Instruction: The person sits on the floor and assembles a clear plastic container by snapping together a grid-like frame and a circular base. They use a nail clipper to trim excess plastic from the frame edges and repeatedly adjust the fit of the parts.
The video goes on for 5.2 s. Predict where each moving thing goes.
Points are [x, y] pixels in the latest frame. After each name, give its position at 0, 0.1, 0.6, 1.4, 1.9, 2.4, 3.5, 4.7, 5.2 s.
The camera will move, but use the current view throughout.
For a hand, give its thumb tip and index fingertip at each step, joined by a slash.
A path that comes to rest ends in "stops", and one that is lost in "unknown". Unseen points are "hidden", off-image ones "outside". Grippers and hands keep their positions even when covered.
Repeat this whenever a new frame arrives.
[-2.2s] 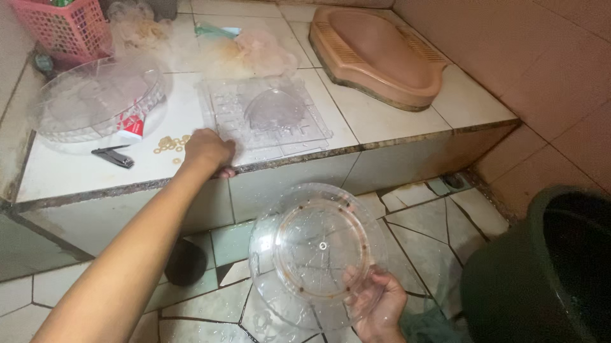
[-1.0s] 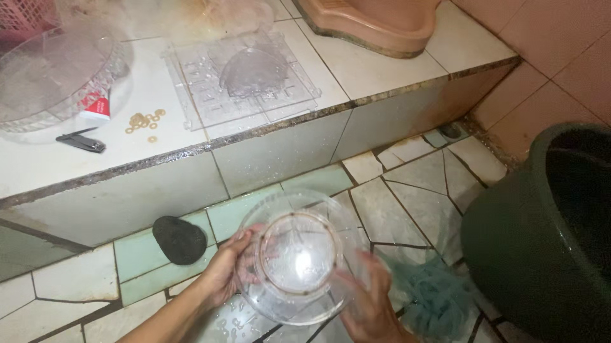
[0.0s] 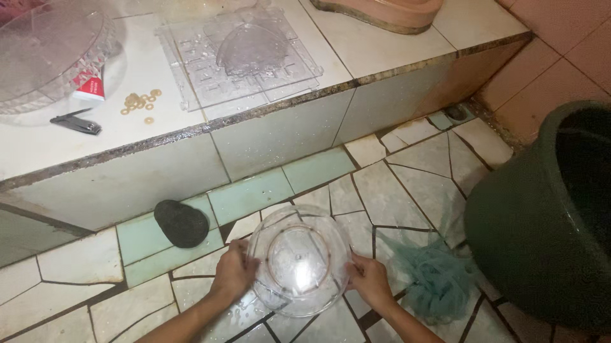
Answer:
round clear plastic base: [299, 259] [299, 261] [301, 256] [299, 242] stops
stack of small clear fan-shaped shelves: [252, 49] [252, 49] [252, 49] [252, 49] [252, 49] [244, 55] [272, 70] [295, 69] [303, 72]
left hand: [257, 258]/[246, 244] [255, 262]/[248, 248] [257, 262]/[249, 253] [217, 48]/[189, 38] [233, 49]/[211, 55] [223, 61]/[221, 71] [250, 81]/[262, 81] [218, 58]/[218, 58] [246, 63]/[250, 64]
right hand: [346, 265]/[343, 257] [347, 266]/[344, 260] [347, 260]/[348, 263] [293, 71]/[288, 73] [265, 54]/[267, 58] [263, 62]/[270, 69] [285, 76]/[278, 80] [309, 81]/[305, 74] [321, 87]/[321, 73]

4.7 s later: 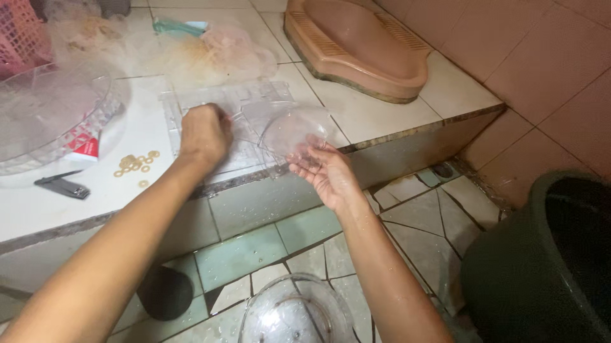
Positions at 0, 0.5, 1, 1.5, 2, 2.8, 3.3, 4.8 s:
stack of small clear fan-shaped shelves: [299, 135] [306, 139] [356, 117] [355, 113] [352, 113] [351, 119] stops
clear slotted plastic panel: [239, 129] [239, 129] [239, 129] [239, 129] [245, 121] [241, 122] [235, 88] [64, 185]
clear slotted plastic panel: hidden hidden hidden hidden hidden [247, 132] [264, 136] [245, 141]
left hand: [224, 122]/[224, 121] [251, 129]/[255, 130] [269, 159]/[276, 142] [251, 152]/[251, 129] [219, 154]/[188, 135] [189, 125]/[196, 129] [147, 109]/[164, 107] [124, 249]/[124, 208]
right hand: [311, 147]/[307, 138] [324, 152]/[323, 138] [367, 130]/[365, 122] [362, 121]/[373, 123] [362, 121]/[375, 128] [302, 141]/[319, 134] [342, 133]/[349, 122] [285, 157]/[278, 167]

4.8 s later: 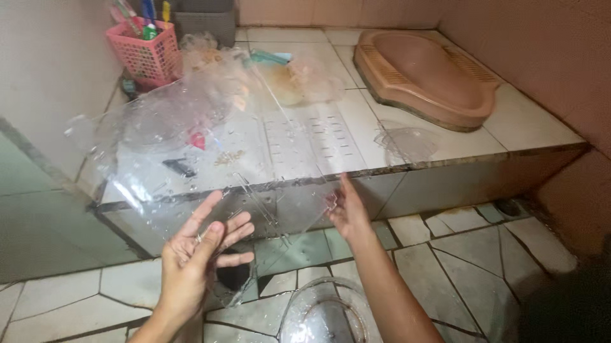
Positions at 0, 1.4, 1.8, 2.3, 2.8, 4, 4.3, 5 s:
clear slotted plastic panel: [181, 171] [255, 172] [293, 203] [305, 187] [282, 162] [300, 168] [292, 161] [283, 155]
clear slotted plastic panel: [310, 157] [377, 201] [487, 264] [422, 335] [362, 330] outside outside outside
left hand: [218, 226]/[219, 196] [231, 215]/[240, 183] [268, 248]/[280, 218] [269, 229]/[283, 201] [270, 227]/[279, 192] [302, 260]/[305, 221] [295, 255]/[298, 217] [282, 242]/[281, 204]
right hand: [344, 176]/[336, 185] [448, 251]/[450, 237] [558, 293]/[551, 281] [458, 309]/[461, 300] [377, 304]/[385, 302] outside outside outside

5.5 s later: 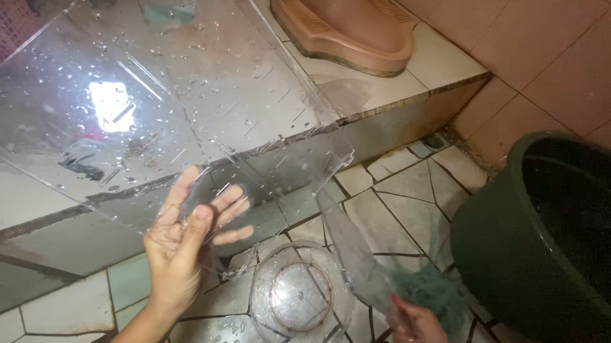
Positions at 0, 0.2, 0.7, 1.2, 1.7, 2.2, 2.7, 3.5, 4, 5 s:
clear slotted plastic panel: [172, 114] [179, 115] [215, 123] [263, 155] [276, 160] [223, 111] [222, 125] [259, 124] [277, 154] [291, 199]
clear slotted plastic panel: [358, 257] [347, 262] [328, 257] [311, 241] [308, 241] [331, 243] [355, 272] [323, 266] [321, 257] [324, 248]
left hand: [202, 209]/[194, 169] [206, 210]/[201, 169] [231, 226]/[235, 187] [260, 238]/[266, 205] [270, 237]/[277, 202] [237, 216]/[235, 171] [237, 214]/[236, 169] [265, 209]/[265, 172] [279, 225]/[282, 194] [283, 250]/[287, 226]
right hand: [399, 296]/[404, 315] [388, 301]/[387, 313] [371, 301]/[371, 314] [339, 302]/[332, 299] [335, 299]/[327, 302] [376, 301]/[368, 304] [419, 272]/[416, 268] [357, 268]/[363, 262] [345, 264]/[352, 261] [350, 256]/[355, 249]

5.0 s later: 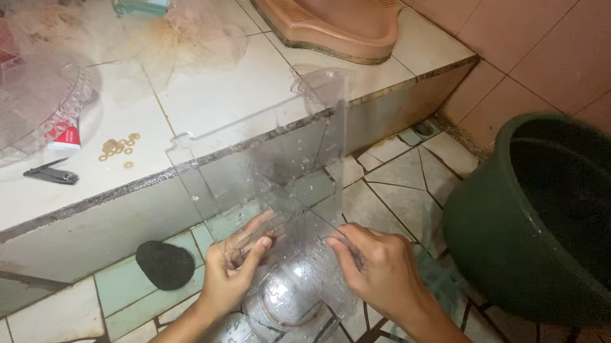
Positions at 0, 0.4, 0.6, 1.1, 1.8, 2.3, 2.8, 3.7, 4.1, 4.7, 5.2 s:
clear slotted plastic panel: [272, 191] [287, 199] [288, 200] [297, 204] [306, 222] [311, 240] [307, 267] [307, 282] [303, 280] [341, 255] [359, 224]
clear slotted plastic panel: [305, 238] [306, 239] [308, 240] [309, 232] [316, 217] [321, 228] [314, 252] [310, 278] [307, 276] [345, 250] [356, 219]
left hand: [266, 243]/[270, 219] [278, 253]/[283, 229] [278, 253]/[281, 225] [279, 262]/[281, 235] [279, 276]/[277, 272] [249, 293]/[261, 263] [261, 263]/[261, 235] [258, 261]/[257, 258] [256, 262]/[254, 260] [256, 246]/[267, 237] [245, 248]/[260, 242]
right hand: [333, 244]/[338, 237] [331, 240]/[335, 236] [335, 243]/[340, 237] [341, 233]/[345, 228] [355, 217]/[359, 211] [358, 229]/[359, 222] [355, 254]/[352, 243] [359, 295]/[366, 290] [345, 308]/[347, 295] [389, 262]/[380, 256] [404, 242]/[394, 235]

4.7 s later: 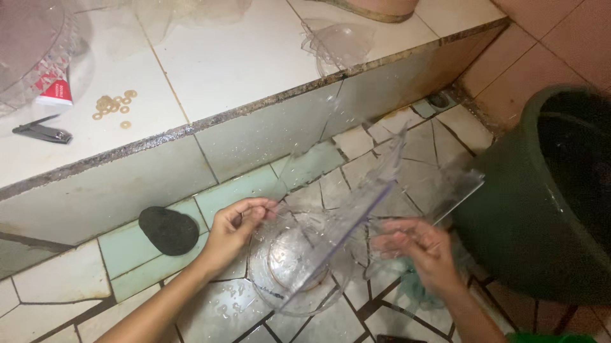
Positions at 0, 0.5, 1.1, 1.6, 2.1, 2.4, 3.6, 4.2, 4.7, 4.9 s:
clear slotted plastic panel: [348, 224] [370, 193] [375, 179] [382, 169] [377, 158] [364, 149] [354, 135] [346, 117] [377, 153] [366, 159]
clear slotted plastic panel: [353, 219] [367, 188] [371, 174] [377, 164] [372, 153] [360, 144] [349, 130] [346, 117] [374, 148] [363, 156]
left hand: [263, 211]/[273, 204] [252, 212]/[266, 208] [237, 205]/[264, 205] [238, 212]/[261, 217] [228, 197]/[261, 192] [250, 212]/[252, 179] [282, 172]/[317, 163] [283, 162]/[304, 154] [299, 185]/[327, 184] [297, 204]/[316, 211]
right hand: [397, 234]/[388, 227] [415, 214]/[405, 207] [428, 200]/[417, 190] [443, 204]/[428, 193] [444, 184]/[426, 171] [436, 171]/[418, 156] [419, 156]/[411, 135] [514, 143]/[532, 119] [417, 186]/[425, 155] [417, 197]/[430, 169]

